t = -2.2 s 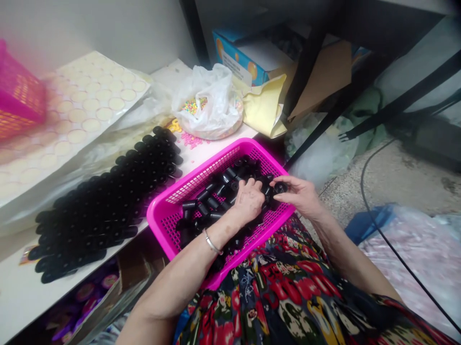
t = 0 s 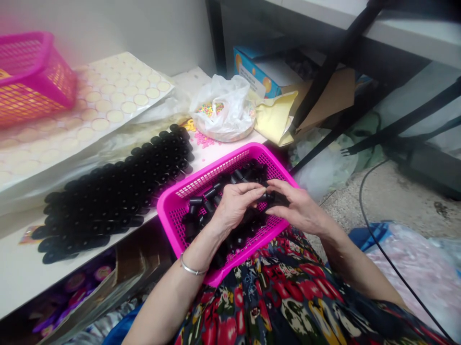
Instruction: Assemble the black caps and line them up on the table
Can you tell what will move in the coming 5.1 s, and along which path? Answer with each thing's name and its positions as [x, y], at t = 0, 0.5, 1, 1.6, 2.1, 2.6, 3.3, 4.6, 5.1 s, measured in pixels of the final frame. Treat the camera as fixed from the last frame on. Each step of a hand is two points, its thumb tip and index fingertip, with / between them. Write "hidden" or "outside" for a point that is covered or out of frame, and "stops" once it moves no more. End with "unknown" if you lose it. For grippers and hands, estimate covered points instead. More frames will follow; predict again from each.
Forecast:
black plastic cap: [268, 196] [268, 196] [247, 180] [193, 133] [187, 133] [184, 135] [179, 131] hidden hidden
black plastic cap: hidden hidden hidden hidden hidden hidden hidden [234, 175] [281, 182]
left hand: [266, 191]/[266, 189] [264, 191]/[267, 190] [260, 193]/[249, 176] [226, 202]/[226, 200] [223, 204]/[226, 207] [222, 203]/[225, 207] [224, 203]/[226, 207] [226, 197]/[226, 199] [259, 200]/[261, 198]
right hand: [269, 212]/[265, 182] [268, 210]/[261, 184] [254, 202]/[249, 173] [189, 144]/[185, 133] [185, 138]/[183, 134] [185, 140]/[183, 139] [182, 143]/[175, 134] [245, 187]/[239, 187] [280, 190]/[278, 177]

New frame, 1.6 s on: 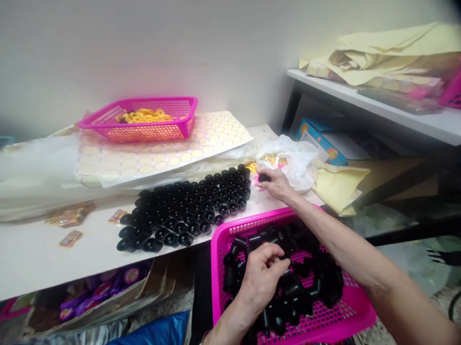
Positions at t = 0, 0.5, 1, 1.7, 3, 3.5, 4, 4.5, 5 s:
black plastic cap: [264, 177] [255, 174] [251, 174] [249, 170] hidden hidden hidden hidden hidden
black plastic cap: hidden hidden hidden hidden [289, 229] [355, 265] [372, 267] [388, 280] [388, 286]
left hand: [289, 262]/[288, 260] [283, 262]/[285, 267] [282, 260]/[283, 265] [283, 261]/[284, 266] [277, 251]/[276, 253] [313, 271]/[314, 268] [296, 256]/[296, 251] [304, 245]/[309, 246] [333, 268]/[328, 265]
right hand: [258, 185]/[257, 175] [252, 177]/[251, 173] [250, 178]/[249, 177] [248, 180]/[244, 171] [298, 247]/[291, 244] [354, 277]/[350, 257] [374, 279]/[373, 262] [392, 292]/[400, 282] [389, 296]/[395, 284]

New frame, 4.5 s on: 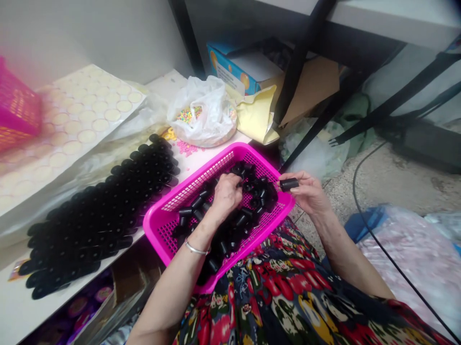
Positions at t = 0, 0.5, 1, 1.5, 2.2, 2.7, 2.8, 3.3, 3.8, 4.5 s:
black plastic cap: [289, 184] [289, 188] [284, 179] [275, 182] [265, 186] [249, 187] [247, 187] [193, 167] [180, 173] [181, 176]
left hand: [239, 189]/[243, 187] [265, 193]/[262, 192] [269, 189]/[268, 184] [267, 194]/[267, 189] [268, 200]/[264, 184] [250, 190]/[251, 186] [250, 193]/[249, 186] [198, 171]/[196, 165] [180, 176]/[182, 176] [234, 175]/[240, 174]
right hand: [291, 192]/[296, 181] [290, 195]/[294, 184] [281, 183]/[284, 172] [272, 188]/[275, 174] [264, 194]/[266, 179] [254, 190]/[252, 183] [252, 191]/[250, 183] [250, 173]/[246, 169] [250, 173]/[245, 171] [255, 190]/[247, 181]

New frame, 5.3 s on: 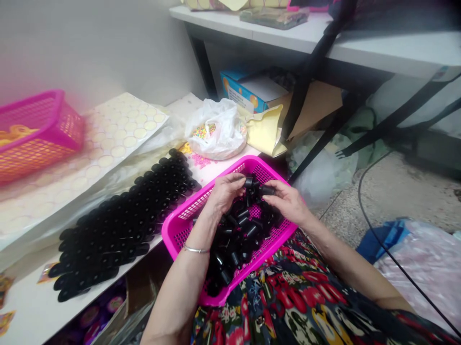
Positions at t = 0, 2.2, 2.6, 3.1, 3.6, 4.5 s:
black plastic cap: [268, 191] [193, 172] stops
left hand: [248, 181]/[246, 178] [238, 209]/[238, 207] [239, 207]/[237, 206] [238, 205]/[236, 205] unknown
right hand: [265, 198]/[263, 187] [196, 177]/[197, 175] [215, 163]/[209, 164] [252, 193]/[247, 192] [245, 194]/[242, 191] [245, 194]/[243, 187]

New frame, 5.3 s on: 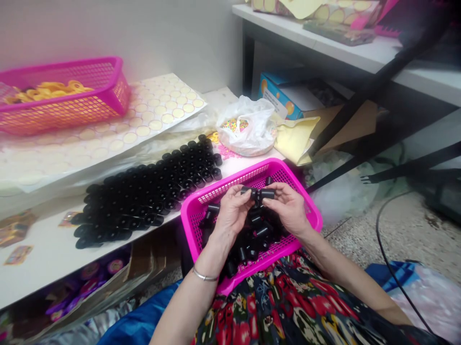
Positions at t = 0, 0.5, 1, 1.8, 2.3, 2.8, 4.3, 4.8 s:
black plastic cap: [268, 194] [268, 194] [264, 197] [233, 150] [214, 147] [213, 147] [221, 140] [218, 143]
left hand: [254, 195]/[245, 189] [261, 202]/[253, 190] [252, 206]/[261, 195] [244, 194]/[238, 181] [243, 197]/[241, 191] [243, 196]/[242, 190] [217, 160]/[218, 159] [216, 161]/[217, 158]
right hand: [265, 201]/[269, 189] [265, 201]/[268, 189] [264, 205]/[262, 191] [232, 157]/[225, 148] [217, 154]/[216, 152] [218, 151]/[215, 151] [218, 138]/[220, 140] [215, 146]/[216, 144]

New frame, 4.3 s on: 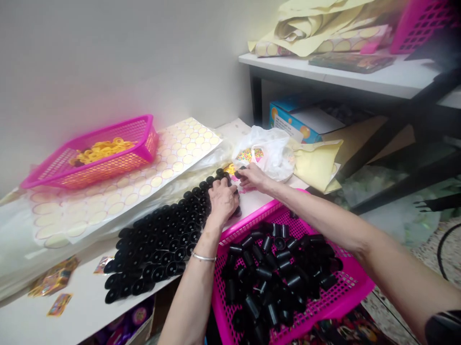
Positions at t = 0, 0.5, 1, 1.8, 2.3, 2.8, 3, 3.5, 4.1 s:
black plastic cap: hidden hidden [297, 214] [302, 214] [305, 215] [356, 251] [359, 263] [341, 256] [356, 246]
left hand: [238, 194]/[238, 193] [237, 196]/[237, 192] [238, 200]/[234, 193] [281, 246]/[279, 250] [270, 194]/[274, 196] [275, 187]/[273, 188] [282, 186]/[279, 182] [273, 182]/[269, 179] [285, 175]/[282, 171]
right hand: [237, 172]/[239, 174] [235, 181]/[235, 178] [246, 182]/[242, 179] [295, 218]/[292, 213] [299, 227]/[295, 212] [360, 264]/[345, 239] [357, 273]/[347, 246] [342, 267]/[334, 246] [367, 254]/[355, 242]

